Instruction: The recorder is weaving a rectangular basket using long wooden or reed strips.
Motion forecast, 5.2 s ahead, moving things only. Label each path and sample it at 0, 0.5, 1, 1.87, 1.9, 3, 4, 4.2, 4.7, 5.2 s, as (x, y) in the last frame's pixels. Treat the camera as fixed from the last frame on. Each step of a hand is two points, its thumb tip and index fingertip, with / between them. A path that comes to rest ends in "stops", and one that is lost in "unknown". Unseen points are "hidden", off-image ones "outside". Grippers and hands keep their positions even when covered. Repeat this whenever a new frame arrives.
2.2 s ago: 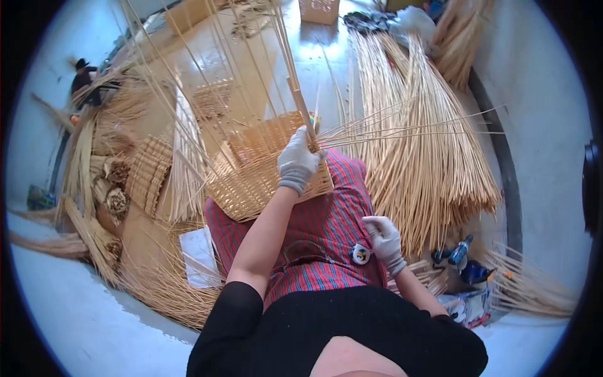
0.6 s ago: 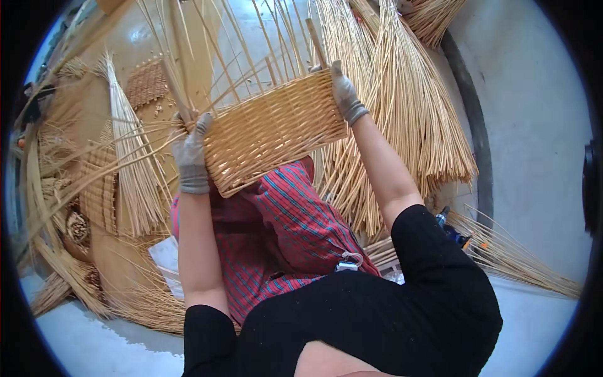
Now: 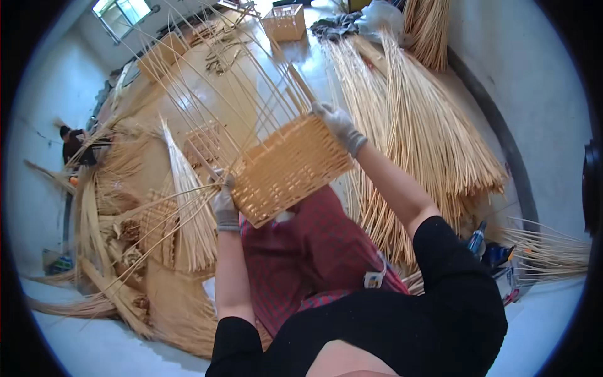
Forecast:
rectangular wicker basket with upright stakes: (287, 168) (276, 204) (276, 203) (272, 202) (272, 201) (266, 206) (267, 205) (263, 207) stops
left hand: (228, 175)/(223, 172) (230, 229)/(214, 221) (233, 229)/(212, 224) (264, 246)/(254, 229) (264, 249)/(255, 234) (257, 234)/(249, 215) (310, 198)/(306, 177) (324, 184)/(304, 170) (323, 184)/(307, 175) (313, 188)/(303, 176)
right hand: (316, 103)/(310, 109) (317, 170)/(312, 168) (277, 245)/(273, 242) (262, 247)/(259, 240) (260, 259)/(254, 252) (279, 168)/(271, 148) (343, 144)/(346, 131) (343, 153)/(336, 149) (338, 147)/(327, 144) (311, 206)/(300, 193)

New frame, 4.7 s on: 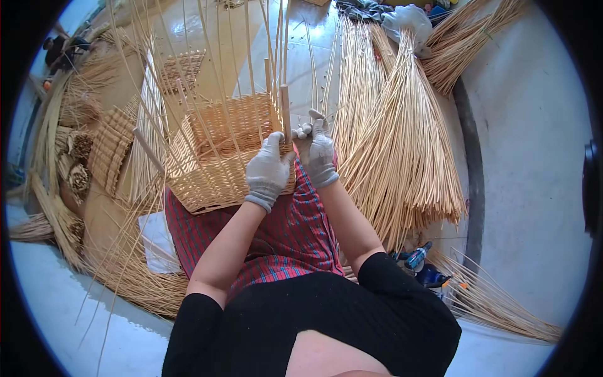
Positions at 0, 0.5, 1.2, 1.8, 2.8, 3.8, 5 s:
rectangular wicker basket with upright stakes: (229, 154) (224, 154) (227, 154) (248, 157) (224, 156) (241, 156) (235, 154)
left hand: (294, 152)/(280, 137) (281, 152)/(276, 137) (301, 107)/(283, 87) (249, 180)/(243, 153) (280, 160)/(271, 135) (183, 184)/(182, 167) (204, 183)/(193, 178)
right hand: (321, 120)/(311, 113) (276, 170)/(270, 154) (277, 121)/(286, 117) (281, 140)/(274, 141) (281, 159)/(282, 141) (186, 233)/(182, 224) (269, 140)/(267, 138)

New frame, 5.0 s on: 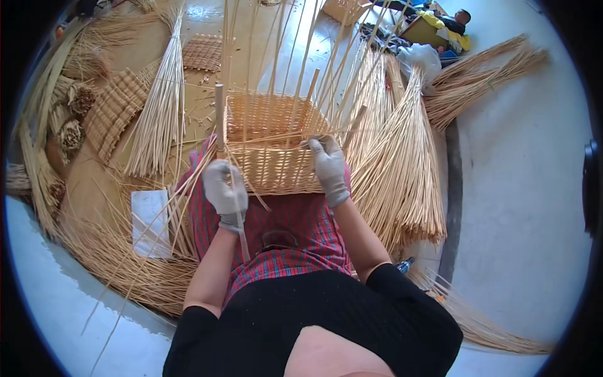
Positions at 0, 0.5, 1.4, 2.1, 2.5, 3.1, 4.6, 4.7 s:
rectangular wicker basket with upright stakes: (280, 144) (282, 146) (267, 149) (271, 142) (272, 142) (275, 143) (268, 143) (275, 141)
left hand: (242, 164)/(235, 156) (265, 161)/(275, 139) (287, 167)/(297, 137) (338, 146)/(329, 133) (333, 139)/(329, 127) (264, 175)/(262, 162) (273, 164)/(289, 138) (292, 161)/(310, 137)
right hand: (315, 140)/(312, 138) (330, 158)/(330, 151) (320, 115)/(325, 86) (352, 151)/(350, 145) (321, 115)/(318, 94) (325, 154)/(331, 137) (322, 110)/(335, 84) (354, 143)/(361, 132)

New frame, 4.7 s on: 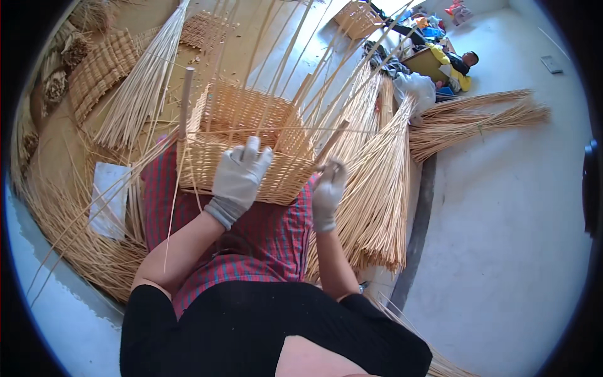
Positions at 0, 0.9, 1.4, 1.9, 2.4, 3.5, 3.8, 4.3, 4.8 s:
left hand: (262, 168)/(285, 146) (187, 155)/(182, 154) (203, 153)/(207, 135) (198, 143)/(187, 134) (251, 169)/(265, 147) (186, 152)/(181, 132) (211, 169)/(216, 134) (232, 162)/(250, 136) (252, 168)/(270, 150)
right hand: (331, 161)/(341, 151) (196, 194)/(191, 182) (240, 184)/(236, 172) (272, 134)/(275, 121) (317, 153)/(323, 144) (261, 152)/(245, 156) (272, 140)/(265, 138) (307, 156)/(308, 149) (345, 193)/(352, 182)

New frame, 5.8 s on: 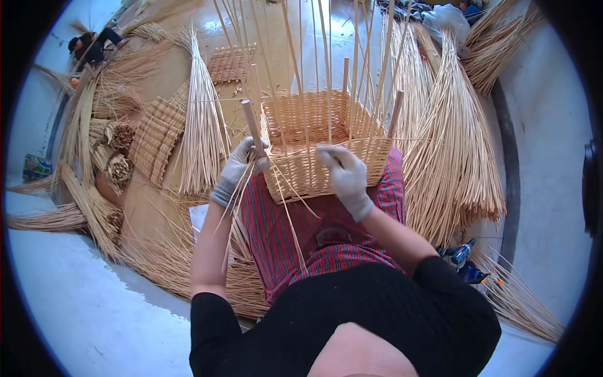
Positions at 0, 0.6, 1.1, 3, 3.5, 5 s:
rectangular wicker basket with upright stakes: (322, 146) (317, 143) (310, 151) (321, 142) (323, 142) (329, 147)
left hand: (264, 162)/(262, 146) (321, 167)/(308, 136) (316, 158)/(323, 127) (294, 154)/(272, 140) (317, 164)/(307, 133) (271, 147)/(267, 137)
right hand: (309, 166)/(304, 155) (325, 115)/(317, 95) (331, 101)/(321, 75) (340, 155)/(330, 157) (321, 103)/(308, 92) (280, 98)/(273, 81)

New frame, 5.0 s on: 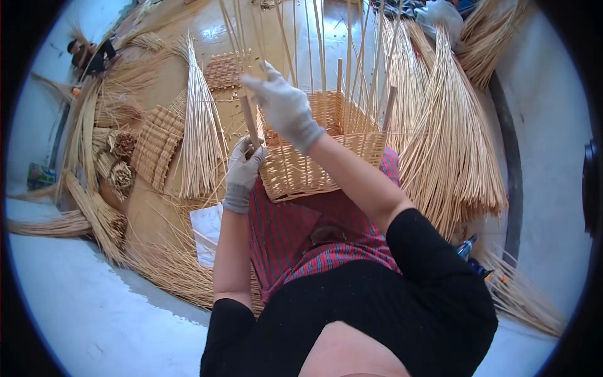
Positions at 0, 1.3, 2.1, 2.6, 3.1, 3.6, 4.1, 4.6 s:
rectangular wicker basket with upright stakes: (320, 146) (287, 135) (288, 148) (320, 146) (303, 142) (319, 157) stops
small tape measure: hidden hidden hidden hidden hidden (414, 181) (390, 104) (405, 84)
left hand: (263, 148)/(259, 139) (225, 157)/(211, 151) (239, 175)/(220, 169) (279, 157)/(272, 142) (288, 125)/(280, 132) (336, 151)/(333, 139) (287, 126)/(287, 126) (212, 110)/(214, 105)
right hand: (267, 100)/(260, 84) (377, 184)/(375, 177) (372, 249)/(373, 246) (377, 248)/(378, 249) (363, 245)/(360, 248) (405, 179)/(407, 177) (366, 115)/(374, 100) (390, 83)/(397, 81)

